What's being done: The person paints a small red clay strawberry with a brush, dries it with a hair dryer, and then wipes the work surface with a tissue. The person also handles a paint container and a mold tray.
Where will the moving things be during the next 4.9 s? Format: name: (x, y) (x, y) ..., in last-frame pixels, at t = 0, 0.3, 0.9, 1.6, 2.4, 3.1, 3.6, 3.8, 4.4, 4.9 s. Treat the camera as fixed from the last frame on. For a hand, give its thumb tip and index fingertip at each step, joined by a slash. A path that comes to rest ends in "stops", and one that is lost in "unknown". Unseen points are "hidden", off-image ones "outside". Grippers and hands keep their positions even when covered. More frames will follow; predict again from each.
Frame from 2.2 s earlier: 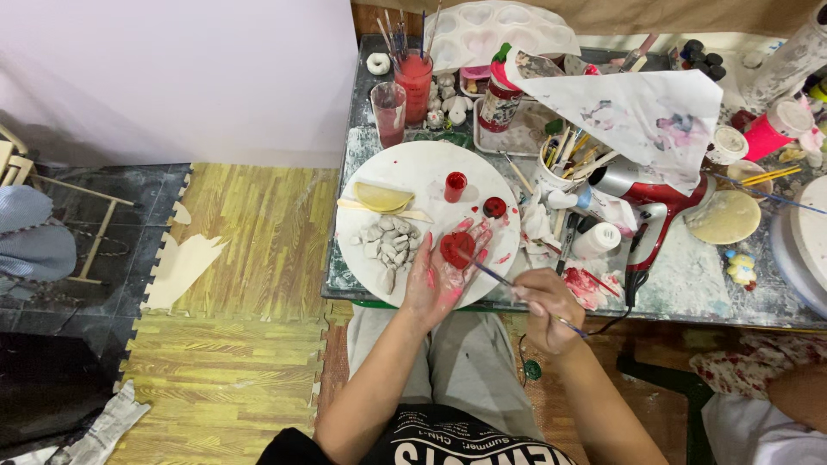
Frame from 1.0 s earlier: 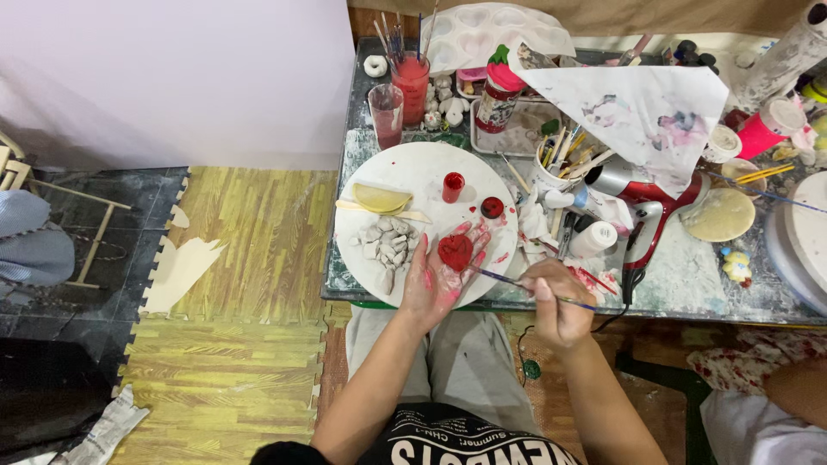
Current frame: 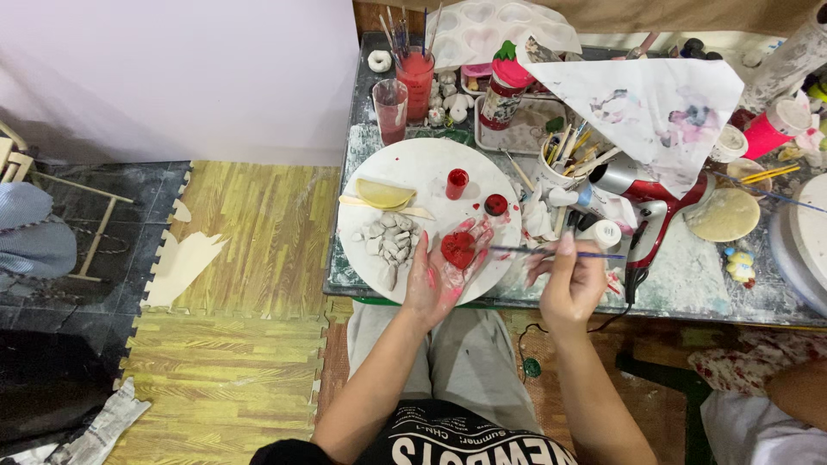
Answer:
blue-handled paintbrush: (556, 252) (533, 253) (526, 282) (533, 301) (525, 307) (537, 298) (599, 275) (566, 254) (531, 270) (531, 270)
right hand: (558, 245)/(547, 250) (548, 245)/(540, 248) (542, 284)/(536, 288) (541, 293)/(536, 299) (535, 299)/(531, 306) (541, 295)/(532, 296) (616, 290)/(610, 284) (579, 279)/(578, 271) (653, 245)/(682, 240) (669, 194)/(732, 158)

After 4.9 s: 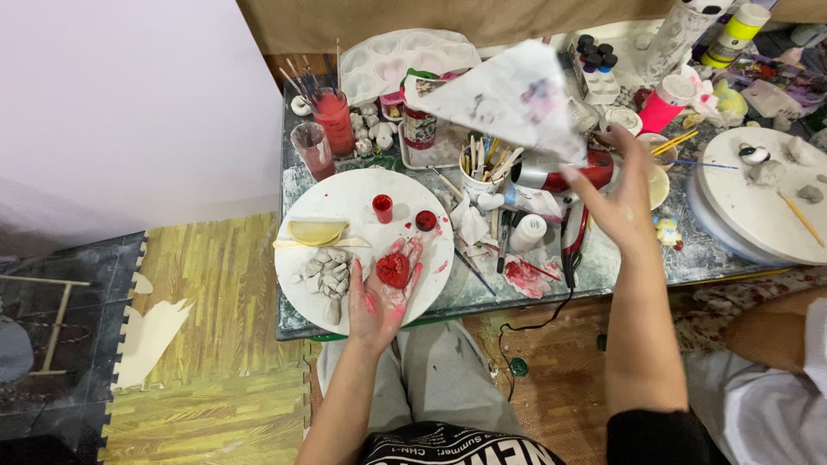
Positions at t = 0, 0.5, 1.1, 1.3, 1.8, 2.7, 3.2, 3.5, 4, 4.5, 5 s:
small red clay strawberry: (393, 270) (398, 270) (401, 268) (402, 270) (400, 267) (408, 269) (404, 266) (402, 272) stops
paint-stained white paper sheet: (513, 98) (550, 26) (517, 65) (510, 63) (555, 101) stops
red and silver hair dryer: (569, 176) (569, 176) (569, 176) (569, 176) (569, 176) (654, 98) (490, 178) (441, 213) (423, 228) (424, 223) (434, 221)
left hand: (354, 258)/(399, 242) (361, 258)/(408, 243) (365, 255)/(410, 242) (366, 254)/(412, 242) (366, 254)/(410, 241) (373, 255)/(418, 237) (365, 255)/(412, 238) (358, 256)/(409, 240) (362, 258)/(408, 241) (372, 259)/(409, 240) (390, 262)/(411, 250)
right hand: (573, 179)/(617, 137) (613, 35)/(619, 27) (577, 92)/(614, 37) (515, 93)/(512, 75) (616, 139)/(622, 140) (619, 173)/(648, 164) (514, 233)/(530, 204) (483, 248)/(502, 212) (479, 258)/(485, 216) (482, 254)/(489, 212) (494, 251)/(498, 210)

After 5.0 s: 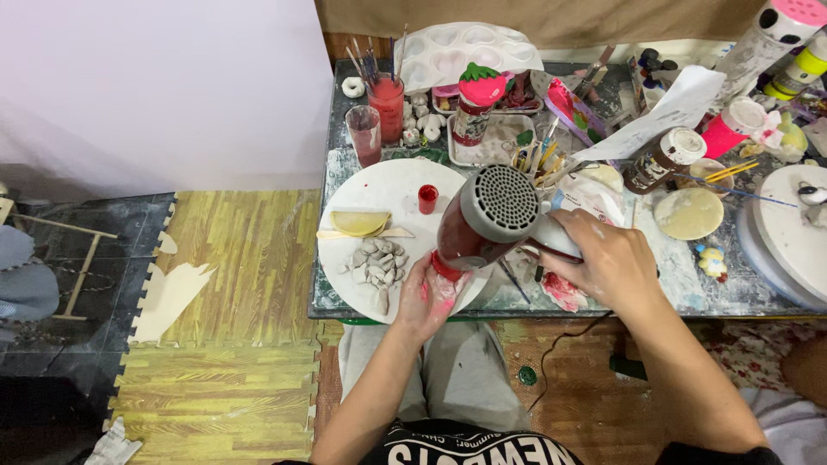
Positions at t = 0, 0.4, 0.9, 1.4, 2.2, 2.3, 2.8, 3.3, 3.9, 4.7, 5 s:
small red clay strawberry: (445, 269) (442, 272) hidden hidden hidden hidden (440, 265) (442, 263) (478, 259) (461, 287) (456, 281)
red and silver hair dryer: (491, 220) (478, 229) (483, 231) (494, 229) (484, 226) (480, 227) (724, 171) (643, 188) (686, 194) stops
left hand: (428, 255)/(451, 245) (409, 249)/(451, 238) (408, 249)/(455, 238) (407, 249)/(451, 236) (402, 249)/(450, 238) (403, 250)/(448, 237) (412, 250)/(451, 237) (417, 245)/(457, 238) (433, 228)/(496, 230) (434, 226)/(475, 243) (432, 217)/(468, 240)
right hand: (544, 257)/(556, 216) (534, 262)/(544, 219) (540, 264)/(549, 217) (553, 266)/(563, 223) (526, 261)/(545, 219) (526, 265)/(537, 221) (674, 241)/(689, 229) (624, 232)/(647, 230) (556, 242)/(548, 222) (493, 283)/(470, 272) (493, 286)/(471, 268)

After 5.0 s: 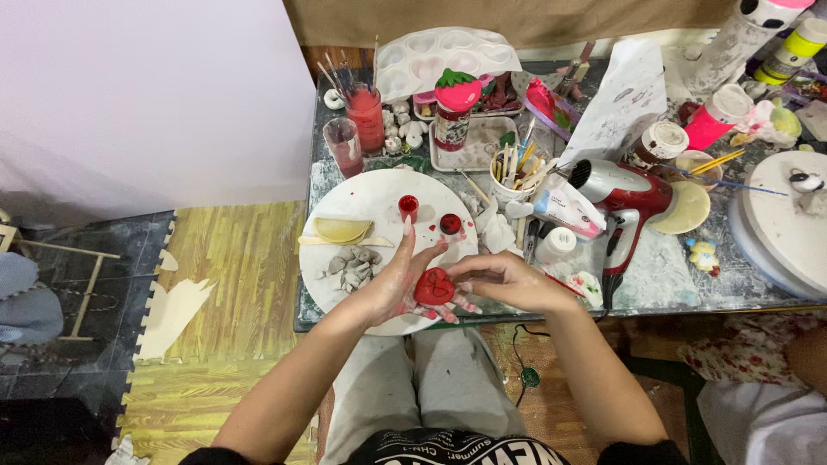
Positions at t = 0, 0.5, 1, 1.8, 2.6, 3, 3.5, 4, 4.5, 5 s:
small red clay strawberry: (433, 287) (428, 277) (431, 284) (474, 197) (490, 167) (483, 172) (483, 166) (484, 171) (484, 179) (484, 179)
left hand: (402, 226)/(445, 245) (418, 219)/(443, 240) (418, 216)/(462, 261) (426, 166)/(494, 181) (441, 174)/(474, 171) (446, 171)/(481, 171) (442, 169)/(469, 167) (439, 168)/(458, 173) (394, 223)/(393, 190) (422, 218)/(415, 169)
right hand: (470, 291)/(448, 274) (457, 293)/(440, 263) (464, 297)/(452, 275) (505, 159)/(511, 147) (513, 136)/(519, 127) (508, 142)/(513, 130) (522, 138)/(529, 130) (516, 129)/(518, 120) (458, 118)/(475, 51) (458, 113)/(475, 60)

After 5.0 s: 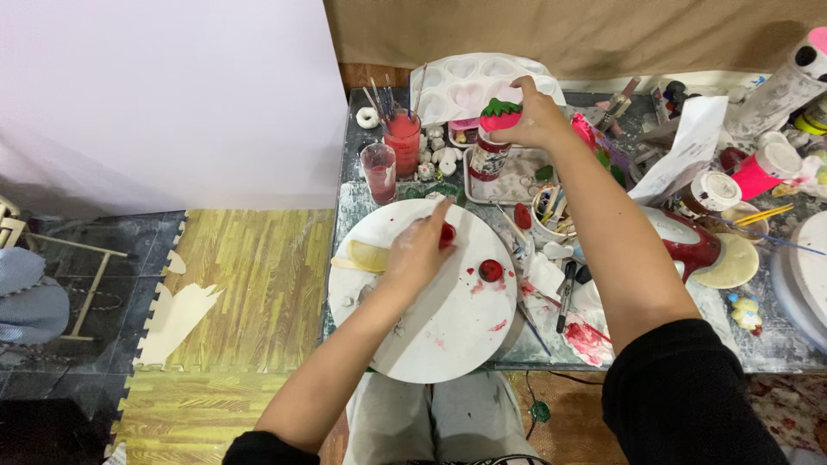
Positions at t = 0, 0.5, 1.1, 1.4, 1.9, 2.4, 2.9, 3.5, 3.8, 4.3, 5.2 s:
large pink clay strawberry with green top: (501, 116) (570, 111) (585, 320) (545, 320) (514, 323) (520, 321) (518, 317) (443, 354) stops
small red paint pot: (446, 235) (442, 244) (429, 271) stops
red paint pot lid: (490, 271) (490, 271) (471, 238) (463, 226) (453, 208) (447, 202) (440, 201) stops
white tissue: (543, 275) (543, 275) (543, 275) (543, 275) (543, 275) (543, 275) (543, 275) (543, 275) (537, 273) (526, 304) (434, 225)
left hand: (452, 249)/(450, 198) (462, 249)/(455, 180) (459, 221)/(488, 187) (454, 244)/(469, 190) (450, 236)/(468, 178) (441, 230)/(460, 165) (438, 225)/(455, 165) (426, 263)/(417, 215) (423, 290)/(411, 250) (485, 328)/(483, 296) (323, 292)/(307, 276)
right hand: (494, 138)/(516, 84) (539, 147)/(602, 62) (556, 340)/(611, 268) (519, 341)/(567, 273) (496, 344)/(536, 277) (499, 342)/(539, 277) (498, 338)/(538, 275) (511, 300)/(532, 266) (541, 282)/(543, 254) (533, 323)/(529, 305) (451, 228)/(437, 219)

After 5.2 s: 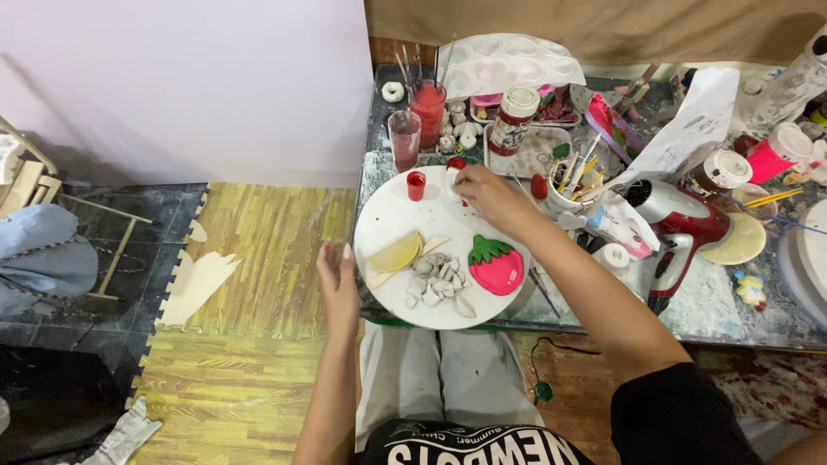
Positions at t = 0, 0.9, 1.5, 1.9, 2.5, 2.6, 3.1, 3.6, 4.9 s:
white tissue: (456, 189) (511, 252) (488, 247) (482, 236) (505, 241) (506, 240) (502, 265) (478, 289) (458, 309)
left hand: (347, 252)/(331, 239) (365, 201)/(372, 195) (369, 200)/(377, 195) (371, 199)/(378, 194) (371, 194)/(379, 189) (372, 192)/(381, 189) (346, 263)/(350, 246) (356, 250)/(362, 235) (357, 246)/(366, 234)
right hand: (470, 198)/(458, 189) (535, 257)/(514, 254) (514, 257)/(497, 251) (506, 244)/(493, 234) (524, 241)/(520, 221) (525, 240)/(520, 220) (504, 280)/(493, 262) (493, 294)/(486, 282) (471, 296)/(473, 293)

